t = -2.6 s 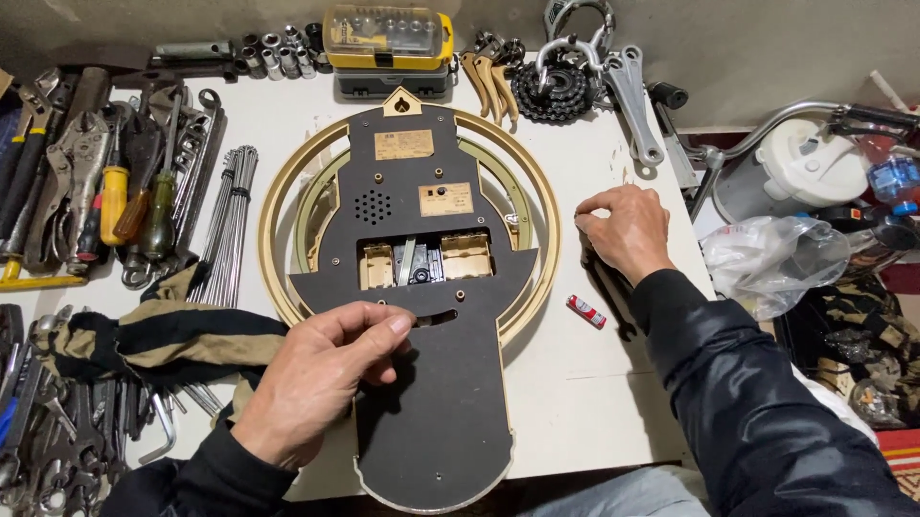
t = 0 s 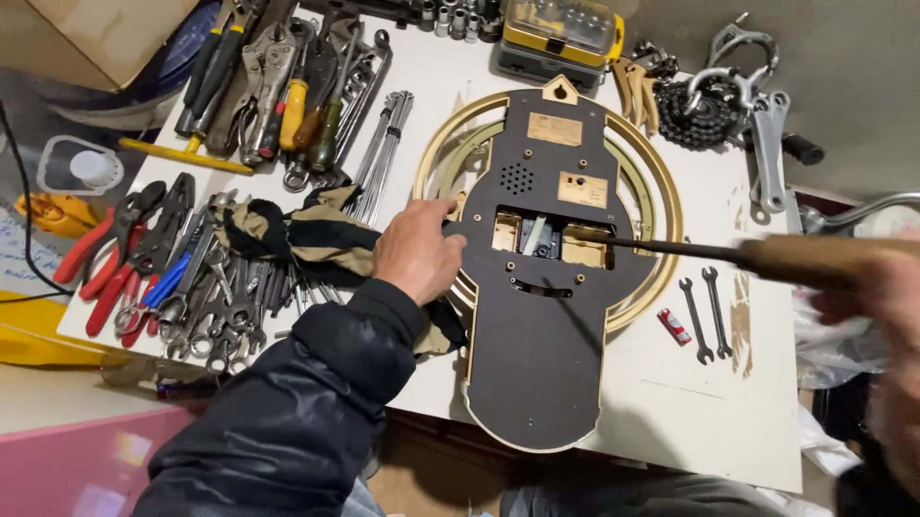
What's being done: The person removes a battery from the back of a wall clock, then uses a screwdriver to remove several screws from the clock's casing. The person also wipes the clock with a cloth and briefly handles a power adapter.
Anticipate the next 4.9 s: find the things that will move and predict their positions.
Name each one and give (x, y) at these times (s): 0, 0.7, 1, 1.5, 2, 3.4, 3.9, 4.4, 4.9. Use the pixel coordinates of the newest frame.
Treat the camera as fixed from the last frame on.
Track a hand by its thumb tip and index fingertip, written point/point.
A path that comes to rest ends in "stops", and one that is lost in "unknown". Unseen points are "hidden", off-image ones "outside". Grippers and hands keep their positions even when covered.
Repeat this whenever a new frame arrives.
wooden-handled screwdriver: (769, 257) (580, 178) (574, 175) (570, 171) (498, 137) (495, 153) (490, 148) (487, 155) (499, 148)
left hand: (456, 240)/(450, 208) (437, 238)/(450, 208) (438, 236)/(452, 207) (440, 235)/(452, 207) (439, 236)/(458, 214) (458, 232)/(468, 222) stops
right hand: (830, 255)/(808, 252) (576, 169)/(635, 130) (570, 163)/(627, 127) (564, 159)/(619, 119) (489, 78)/(529, 76) (527, 131)/(483, 77) (489, 150)/(485, 101) (537, 159)/(482, 114) (499, 156)/(497, 101)

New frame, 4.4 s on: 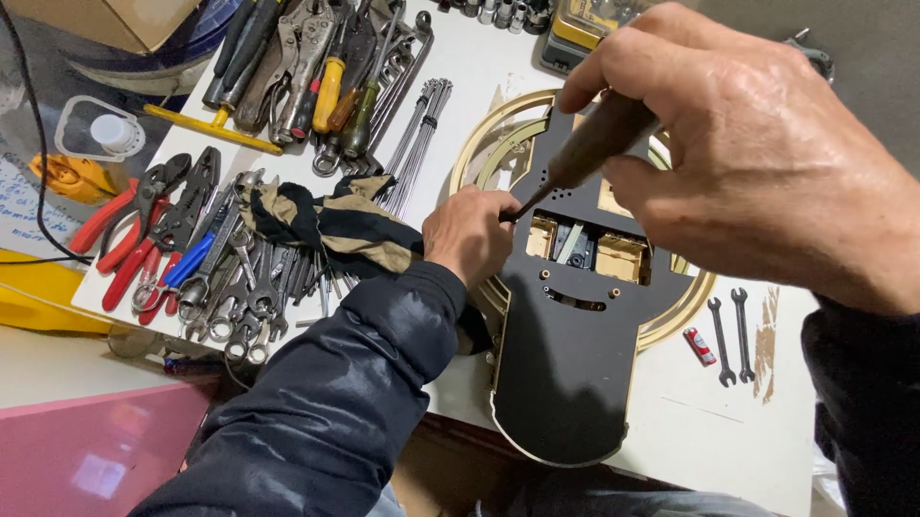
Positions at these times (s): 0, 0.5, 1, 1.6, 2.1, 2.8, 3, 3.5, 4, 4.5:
wooden-handled screwdriver: (586, 152) (602, 147) (599, 159) (625, 162) outside (698, 360) (680, 355) (677, 370) hidden hidden
small screw: hidden hidden hidden hidden hidden hidden hidden hidden (630, 334) (646, 346)
left hand: (507, 216)/(518, 216) (504, 217)/(514, 216) (504, 216)/(516, 214) (506, 217)/(512, 212) (530, 214)/(520, 220) (611, 304)/(606, 309) (615, 312)/(610, 316) (610, 292)/(609, 299) (630, 336)/(629, 349) (646, 342)/(649, 359)
right hand: (643, 162)/(591, 108) (600, 155)/(610, 95) (629, 172)/(592, 114) (670, 181)/(654, 137) outside (690, 387)/(688, 380) (667, 400)/(671, 392) (665, 403)/(671, 354) (655, 359)/(658, 336) (679, 373)/(678, 350)

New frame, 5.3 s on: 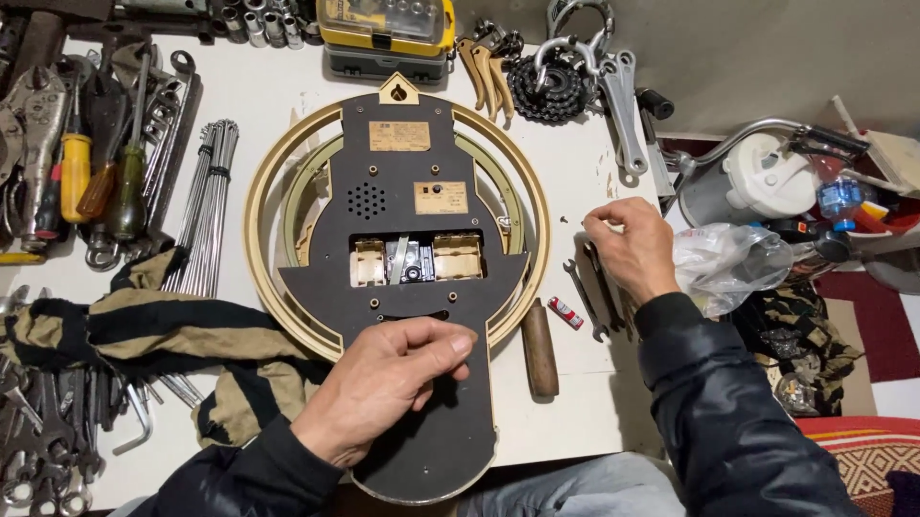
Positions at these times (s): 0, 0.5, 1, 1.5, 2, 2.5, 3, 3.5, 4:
wooden-handled screwdriver: (538, 337) (538, 337) (538, 337) (524, 337) (562, 346) (558, 280) (551, 189) (548, 190) (508, 231)
left hand: (460, 346)/(476, 350) (460, 353)/(476, 352) (463, 358)/(477, 355) (456, 360)/(464, 357) (447, 394)/(440, 344) (476, 441)/(453, 342) (481, 466)/(455, 348) stops
right hand: (590, 223)/(591, 227) (590, 215)/(585, 214) (602, 280)/(583, 262) (553, 375)/(518, 360) (606, 407)/(594, 366) unknown

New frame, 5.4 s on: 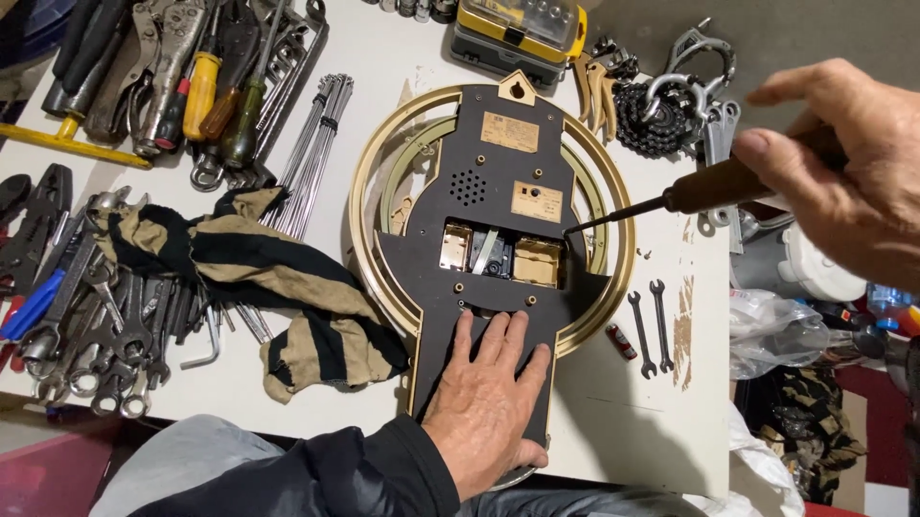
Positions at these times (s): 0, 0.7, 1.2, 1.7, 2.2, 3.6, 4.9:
wooden-handled screwdriver: (704, 191) (697, 176) (695, 179) (696, 172) (698, 177) (699, 186) (710, 200)
left hand: (548, 466)/(539, 350) (549, 466)/(542, 355) (548, 472)/(544, 358) (545, 473)/(542, 357) (545, 471)/(542, 356) (528, 174)/(512, 133) (564, 248)/(566, 239)
right hand: (726, 171)/(742, 90) (716, 164)/(736, 70) (729, 127)/(746, 101) (734, 173)/(720, 85) (715, 148)/(727, 82) (724, 135)/(734, 97) (756, 196)/(757, 122)

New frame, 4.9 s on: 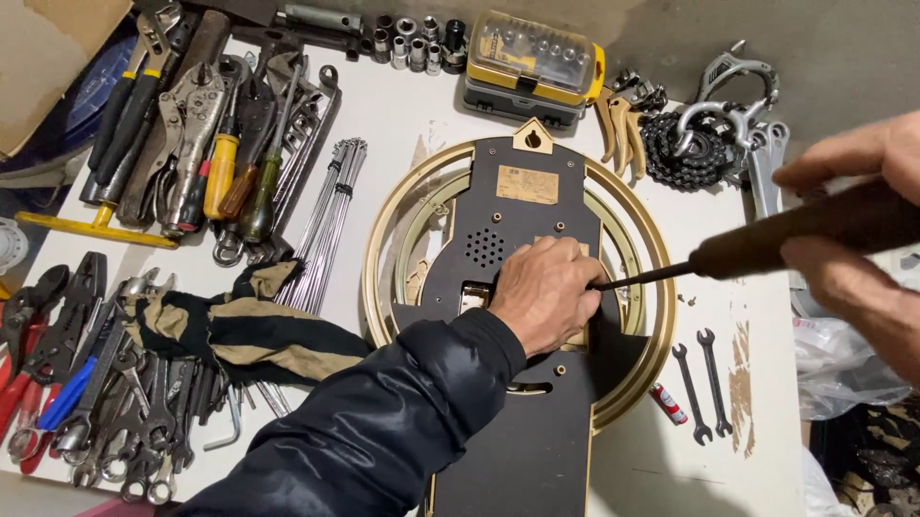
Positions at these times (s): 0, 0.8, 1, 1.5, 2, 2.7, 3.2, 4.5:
wooden-handled screwdriver: (747, 251) (753, 258) (752, 260) (754, 267) (749, 270) (750, 272) (752, 279) (762, 294)
right hand: (802, 248)/(796, 168) (794, 243)/(785, 171) (769, 252)/(800, 164) (794, 253)/(789, 173) (783, 291)/(789, 201) (800, 287)/(804, 194) (767, 294)/(785, 203) (811, 332)/(791, 261)

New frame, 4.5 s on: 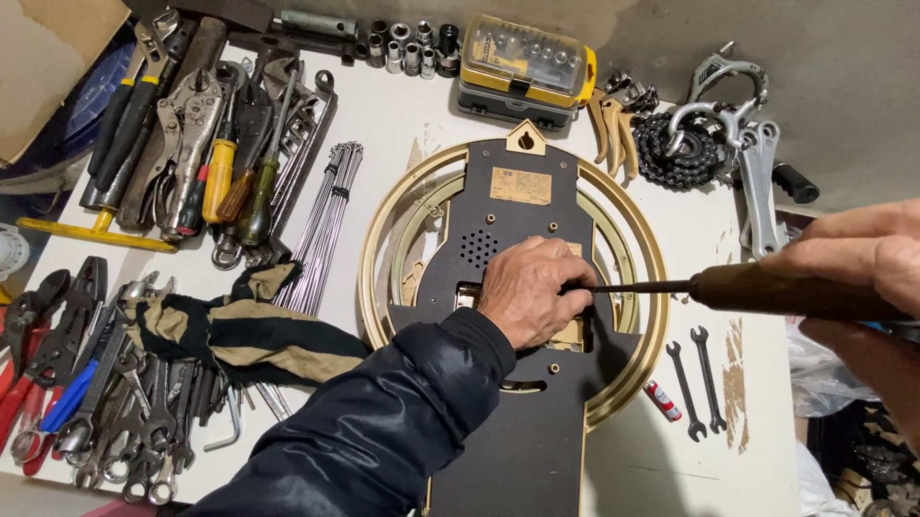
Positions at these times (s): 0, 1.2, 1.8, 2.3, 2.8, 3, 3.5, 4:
wooden-handled screwdriver: (747, 287) (750, 293) (744, 280) (766, 293) (917, 383) (728, 439) (667, 440) (656, 432)
small screw: hidden hidden hidden hidden (610, 269) (657, 264) hidden hidden
left hand: (584, 292)/(583, 289) (582, 292)/(585, 289) (585, 292)/(587, 288) (584, 290)/(584, 289) (598, 279)/(600, 266) (644, 275)/(646, 266) (698, 285)/(686, 290) (693, 285)/(681, 294)
right hand: (797, 323)/(774, 253) (756, 302)/(797, 212) (792, 311)/(776, 232) (844, 326)/(845, 260) outside (733, 479)/(743, 477) (675, 486)/(684, 474) (665, 485)/(673, 468)

